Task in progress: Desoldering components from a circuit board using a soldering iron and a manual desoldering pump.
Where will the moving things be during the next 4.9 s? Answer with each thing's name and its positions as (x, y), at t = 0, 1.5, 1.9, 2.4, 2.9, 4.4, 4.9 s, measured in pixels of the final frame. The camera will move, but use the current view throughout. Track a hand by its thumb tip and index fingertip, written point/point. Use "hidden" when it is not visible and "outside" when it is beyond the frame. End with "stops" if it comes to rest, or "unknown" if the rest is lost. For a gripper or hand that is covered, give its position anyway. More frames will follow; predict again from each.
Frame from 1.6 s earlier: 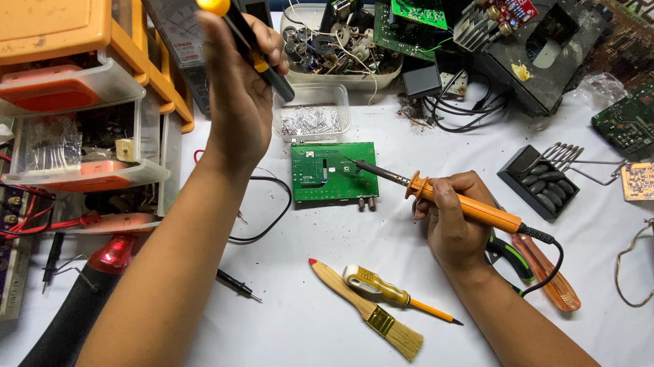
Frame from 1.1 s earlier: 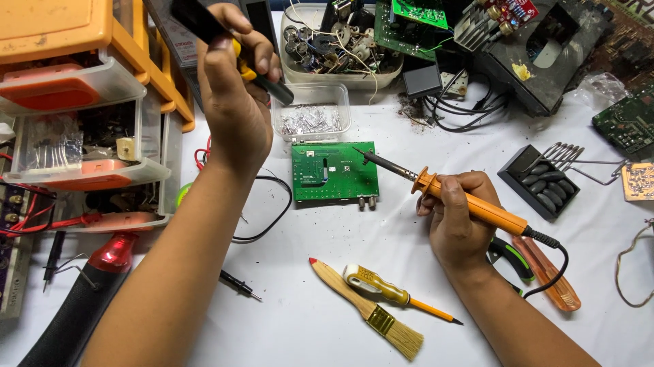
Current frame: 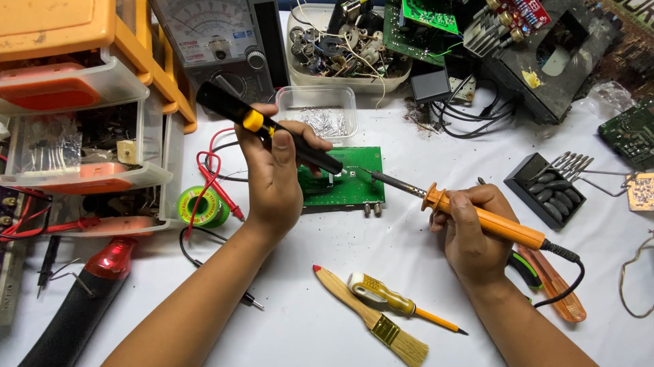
black and yellow desoldering pump: (272, 131) (280, 140) stops
orange-handled soldering iron: (450, 205) (443, 207) (444, 208) (440, 211) (438, 211) (440, 208) (443, 207)
left hand: (278, 135)/(279, 119) (297, 147)/(292, 135) stops
right hand: (459, 195)/(457, 205) (448, 197)/(450, 209) (450, 196)/(450, 210) (444, 201)/(442, 212) (442, 203)/(444, 214) (446, 194)/(448, 210) (450, 194)/(452, 209)

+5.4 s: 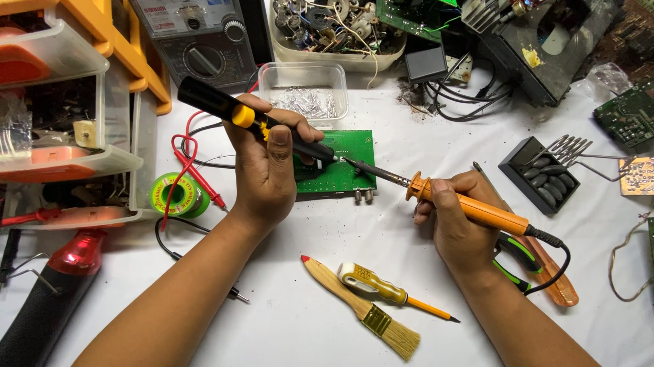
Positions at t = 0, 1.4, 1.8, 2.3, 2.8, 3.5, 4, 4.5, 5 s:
left hand: (278, 129)/(272, 115) (289, 148)/(279, 122) stops

